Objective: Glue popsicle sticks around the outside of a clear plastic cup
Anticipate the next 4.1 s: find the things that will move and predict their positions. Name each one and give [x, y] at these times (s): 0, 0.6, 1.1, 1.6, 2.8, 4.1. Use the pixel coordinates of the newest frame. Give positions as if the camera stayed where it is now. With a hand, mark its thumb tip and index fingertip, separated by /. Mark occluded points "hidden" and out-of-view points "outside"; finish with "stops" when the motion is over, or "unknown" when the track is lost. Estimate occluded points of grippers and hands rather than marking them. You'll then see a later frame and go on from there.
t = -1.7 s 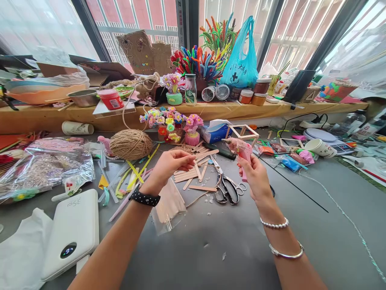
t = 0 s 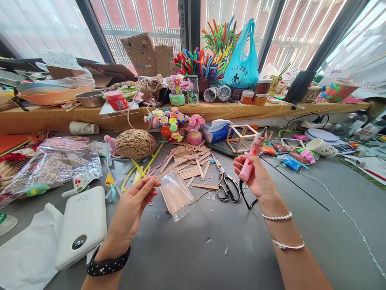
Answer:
pink hot glue gun: [253, 151] [249, 150] [246, 151] [239, 155] [239, 148] [222, 163]
wooden popsicle stick: [167, 172] [210, 156] [215, 153] [211, 164] [195, 162] [197, 175]
clear plastic cup with popsicle sticks attached: [177, 194] [202, 184] stops
left hand: [159, 181]/[158, 179] [201, 158]/[201, 160] [207, 157]/[205, 158] [209, 166]/[208, 169] [185, 169]/[187, 172] [186, 176]/[187, 182]
right hand: [245, 155]/[242, 158] [241, 155]/[237, 158] [241, 156]/[230, 155] [234, 159]/[224, 159] [238, 155]/[234, 161] [220, 173]/[225, 170]

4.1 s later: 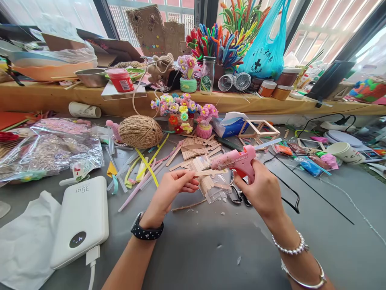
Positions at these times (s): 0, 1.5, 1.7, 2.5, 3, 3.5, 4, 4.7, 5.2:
pink hot glue gun: [239, 160] [235, 163] [235, 163] [237, 161] [238, 161] [241, 160] [243, 159] [245, 159] [247, 158]
right hand: [235, 172]/[242, 169] [238, 175]/[240, 172] [238, 175]/[240, 171] [241, 175]/[242, 170] [242, 175]/[243, 168] [245, 173]/[246, 168] [248, 174]/[247, 166] [250, 172]/[250, 166] [253, 171]/[252, 165]

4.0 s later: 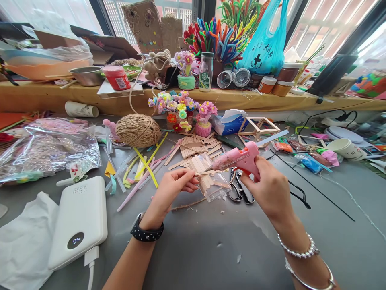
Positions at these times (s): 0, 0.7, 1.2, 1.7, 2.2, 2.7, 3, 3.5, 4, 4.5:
pink hot glue gun: [242, 157] [244, 157] [247, 156] [248, 155] [252, 153] [256, 152] stops
wooden popsicle stick: [209, 172] [208, 172] [207, 170] [205, 168] [205, 166] stops
left hand: [198, 171]/[198, 178] [198, 170]/[197, 178] [196, 169]/[196, 176] [195, 168]/[194, 176] [193, 167]/[194, 174] [191, 166]/[191, 175] stops
right hand: [247, 172]/[247, 165] [250, 170]/[249, 164] [253, 169]/[252, 163] [254, 169]/[253, 160] [256, 168]/[256, 164] [261, 167]/[260, 163] [262, 167]/[261, 162] [264, 166]/[263, 163] [254, 162]/[264, 164] [252, 165]/[262, 167]

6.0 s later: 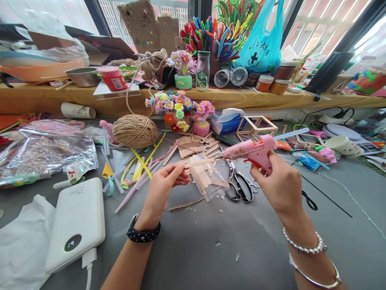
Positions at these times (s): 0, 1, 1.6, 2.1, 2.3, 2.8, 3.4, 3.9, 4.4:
pink hot glue gun: [255, 150] [257, 149] [258, 149] [258, 149] [258, 149] [258, 149] [268, 147] [259, 157] [265, 163]
right hand: [253, 165]/[259, 163] [258, 165]/[261, 163] [259, 164]/[261, 162] [259, 164]/[262, 164] [259, 164]/[262, 164] [259, 164]/[263, 164] [258, 157]/[272, 154] [254, 165]/[263, 162] [239, 159]/[240, 153]

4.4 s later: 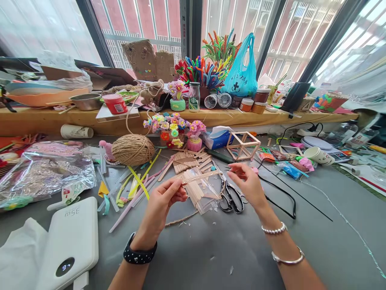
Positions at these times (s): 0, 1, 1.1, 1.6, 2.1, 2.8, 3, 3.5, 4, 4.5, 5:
wooden popsicle stick: [201, 176] [219, 186] [219, 187] [220, 188] [221, 188] [220, 190] [219, 190] [219, 189] [218, 185] stops
left hand: [184, 181]/[184, 187] [198, 188]/[198, 198] [198, 188]/[198, 198] [198, 190]/[198, 201] [198, 189]/[198, 200] [203, 201]/[202, 189] [203, 201]/[202, 192] [204, 200]/[204, 197] [205, 198]/[205, 196] [206, 196]/[206, 196] [209, 197]/[210, 196]
right hand: [229, 172]/[230, 166] [209, 193]/[208, 186] [208, 193]/[208, 187] [209, 193]/[208, 190] [210, 193]/[209, 190] [209, 196]/[207, 193] [209, 196]/[206, 194] [208, 196]/[207, 197] [208, 193]/[207, 194] [210, 191]/[208, 192] [214, 190]/[212, 192]

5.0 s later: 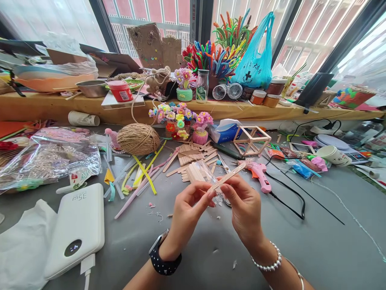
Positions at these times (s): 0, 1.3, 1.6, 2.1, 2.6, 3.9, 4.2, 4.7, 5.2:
wooden popsicle stick: [227, 177] [238, 167] [226, 171] [223, 176] [232, 174] [238, 172] stops
clear plastic cup with popsicle sticks attached: [202, 176] [202, 176] [204, 182] [205, 180] [201, 177] [199, 180] [197, 179] [201, 194] [200, 190]
left hand: [215, 191]/[216, 191] [189, 169]/[183, 176] [198, 174]/[189, 175] [201, 173]/[198, 176] [200, 174]/[203, 174] [201, 177]/[195, 171] [197, 175]/[184, 163] [201, 178]/[192, 172] [199, 176]/[191, 170]
right hand: [221, 185]/[219, 187] [233, 174]/[232, 174] [224, 175]/[221, 177] [222, 178]/[217, 179] [234, 177]/[227, 180] [234, 180]/[233, 179] stops

